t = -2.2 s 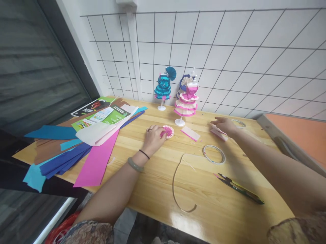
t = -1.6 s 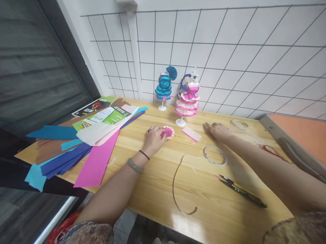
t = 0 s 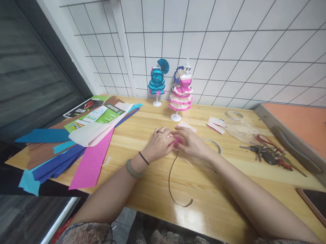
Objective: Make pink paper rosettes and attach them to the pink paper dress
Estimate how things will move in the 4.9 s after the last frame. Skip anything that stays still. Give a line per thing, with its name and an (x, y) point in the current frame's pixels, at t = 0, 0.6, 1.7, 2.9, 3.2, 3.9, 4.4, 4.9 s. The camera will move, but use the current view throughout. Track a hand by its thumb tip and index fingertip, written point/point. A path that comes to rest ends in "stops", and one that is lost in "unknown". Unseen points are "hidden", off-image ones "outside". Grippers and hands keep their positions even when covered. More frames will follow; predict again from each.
right hand: (177, 144)/(171, 135) (182, 142)/(178, 140) (176, 145)/(177, 144) (177, 144)/(177, 143) (177, 141)/(176, 141) (175, 142)/(173, 141) (177, 141)/(177, 140) (177, 142)/(177, 143)

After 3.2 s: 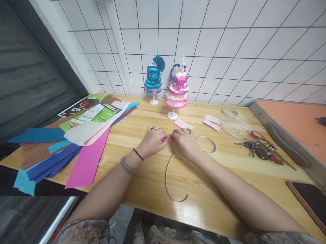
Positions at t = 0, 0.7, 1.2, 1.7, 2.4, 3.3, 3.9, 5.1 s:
left hand: (167, 139)/(166, 141) (168, 141)/(169, 142) (171, 144)/(168, 135) (168, 141)/(169, 138) (165, 140)/(168, 136) (163, 136)/(167, 133) (169, 140)/(170, 141) (168, 140)/(168, 140)

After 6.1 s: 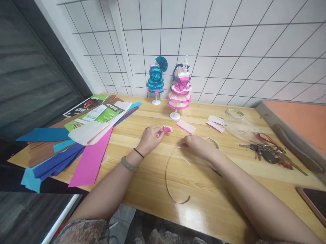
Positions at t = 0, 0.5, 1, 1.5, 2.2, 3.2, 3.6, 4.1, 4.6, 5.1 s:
pink and white pleated paper rosette: (167, 129) (170, 131) (170, 130) (171, 130) (172, 130) (173, 129) (173, 130) (174, 130) (174, 131) (173, 134)
long narrow white tape strip: (166, 180) (166, 177) (167, 171) (173, 170) (178, 167) (179, 164) (180, 163) (183, 161) (178, 159) (185, 161)
left hand: (164, 132)/(164, 134) (168, 135)/(169, 135) (168, 134)/(168, 135) (168, 134)/(169, 135) (170, 134)/(171, 136) (170, 135)/(171, 136) (170, 136)/(172, 135) (171, 136)/(174, 136) (170, 138)/(175, 136) (172, 136)/(172, 139)
right hand: (186, 147)/(182, 150) (176, 142)/(170, 142) (173, 140)/(166, 136) (173, 138)/(168, 135) (174, 136)/(173, 138) (174, 136)/(172, 138) (175, 135)/(173, 138) (176, 135)/(175, 139) (175, 135)/(175, 139) (173, 138)/(173, 141)

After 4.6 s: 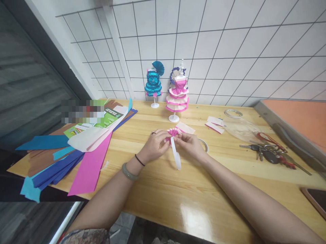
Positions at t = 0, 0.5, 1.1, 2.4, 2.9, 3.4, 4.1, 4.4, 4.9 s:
long narrow white tape strip: (178, 163) (185, 165) (184, 163) (188, 159) (185, 162) (186, 160) (189, 155) (187, 157) (185, 159)

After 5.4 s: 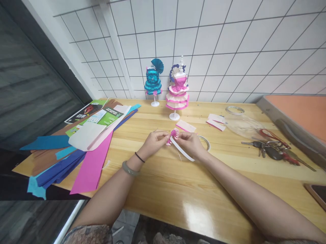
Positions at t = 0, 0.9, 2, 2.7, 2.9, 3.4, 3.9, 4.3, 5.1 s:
long narrow white tape strip: (186, 155) (184, 156) (178, 159) (182, 158) (182, 157) (181, 158) (181, 161) stops
right hand: (173, 137)/(172, 141) (173, 139)/(171, 139) (173, 139)/(171, 138) (172, 139)/(177, 124) (171, 140)/(173, 126) (173, 142)/(169, 137) (174, 144)/(168, 138) (175, 143)/(171, 136) (174, 143)/(171, 139)

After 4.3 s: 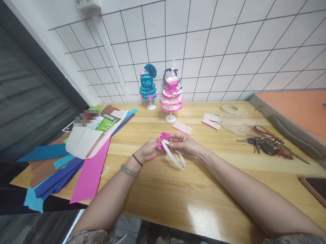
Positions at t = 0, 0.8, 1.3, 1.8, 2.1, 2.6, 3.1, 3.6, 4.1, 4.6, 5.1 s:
left hand: (167, 143)/(169, 142) (166, 142)/(168, 146) (167, 145)/(169, 149) (167, 144)/(171, 144) (167, 143)/(171, 141) (167, 142)/(170, 140) (166, 142)/(170, 141) (167, 141)/(170, 142) (167, 140)/(170, 143) (167, 142)/(165, 144) (166, 141)/(167, 144)
right hand: (171, 146)/(166, 138) (169, 145)/(167, 141) (169, 147)/(164, 145) (168, 147)/(164, 144) (169, 146)/(165, 144) (168, 146)/(165, 145) (169, 146)/(166, 145) (168, 145)/(165, 141) (168, 145)/(166, 144) stops

